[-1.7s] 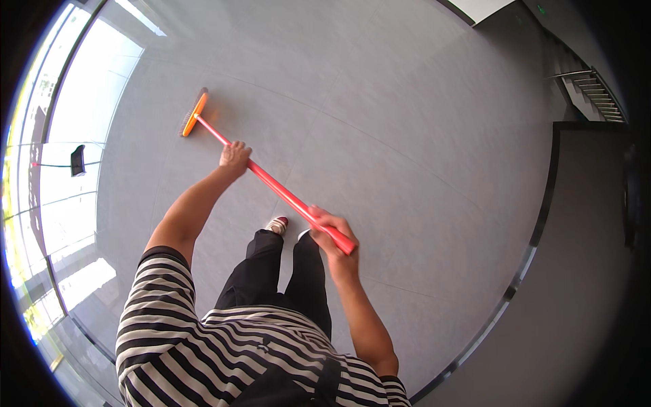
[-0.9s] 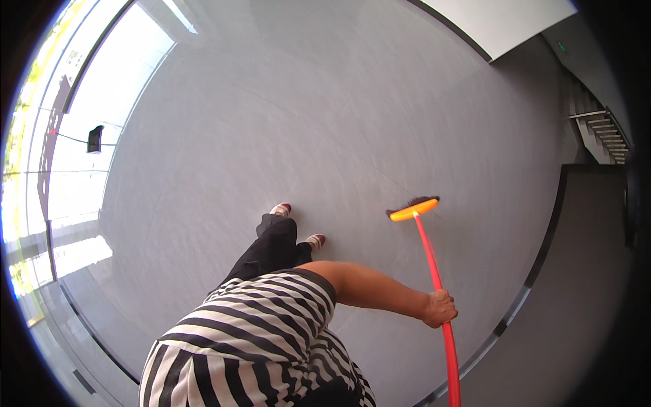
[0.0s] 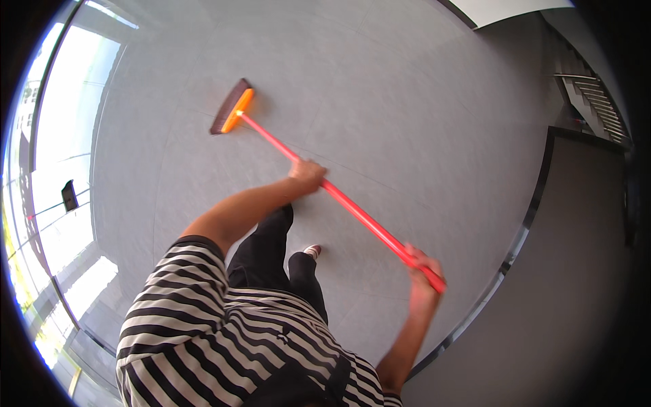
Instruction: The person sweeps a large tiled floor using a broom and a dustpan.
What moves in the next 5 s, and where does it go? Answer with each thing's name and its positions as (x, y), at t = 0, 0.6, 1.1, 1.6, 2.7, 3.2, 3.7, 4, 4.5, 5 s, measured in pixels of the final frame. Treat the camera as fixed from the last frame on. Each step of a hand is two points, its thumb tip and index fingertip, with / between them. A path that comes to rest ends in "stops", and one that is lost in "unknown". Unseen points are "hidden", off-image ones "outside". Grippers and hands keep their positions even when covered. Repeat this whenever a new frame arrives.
broom with red handle and orange head: (301, 165) (430, 225) (253, 129) (437, 176) (331, 51) (489, 77) (329, 10) (350, 10) (517, 65) outside
left hand: (317, 184)/(318, 181) (433, 262)/(438, 257) (250, 134)/(253, 130) (434, 208)/(437, 202) (322, 76)/(324, 75) (492, 133)/(495, 132) (318, 42)/(319, 40) (328, 36)/(329, 34) (514, 109)/(517, 111) outside
right hand: (413, 270)/(415, 266) outside/(497, 406) (338, 196)/(341, 188) (517, 301)/(518, 296) (433, 81)/(435, 80) (599, 95)/(598, 98) (447, 38)/(445, 39) (439, 25)/(439, 24) (601, 84)/(600, 86) (486, 2)/(485, 3)

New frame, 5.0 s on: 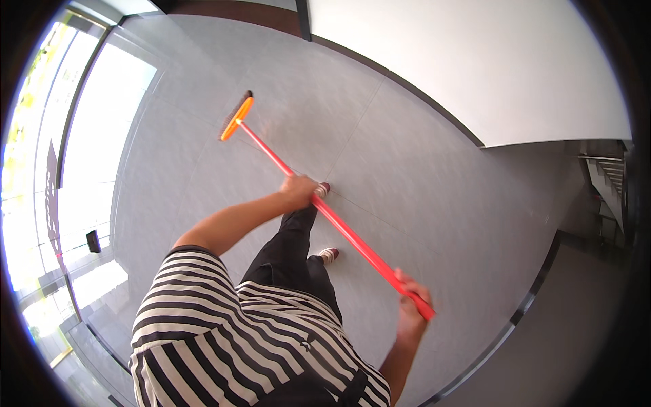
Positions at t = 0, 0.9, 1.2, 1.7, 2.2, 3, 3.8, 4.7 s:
broom with red handle and orange head: (300, 185) (478, 245) (419, 167) (365, 67) (515, 153) (403, 100) (525, 241) (574, 257)
left hand: (309, 197)/(310, 193) (466, 281)/(467, 279) (420, 205)/(420, 203) (347, 87)/(348, 84) (502, 203)/(504, 202) (360, 111)/(366, 110) (492, 260)/(495, 256) (549, 266)/(549, 268)
right hand: (404, 297)/(406, 291) (527, 393)/(531, 386) (510, 322)/(513, 317) (437, 108)/(440, 104) (613, 202)/(611, 202) (477, 149)/(483, 146) (549, 370)/(547, 370) (599, 309)/(600, 308)

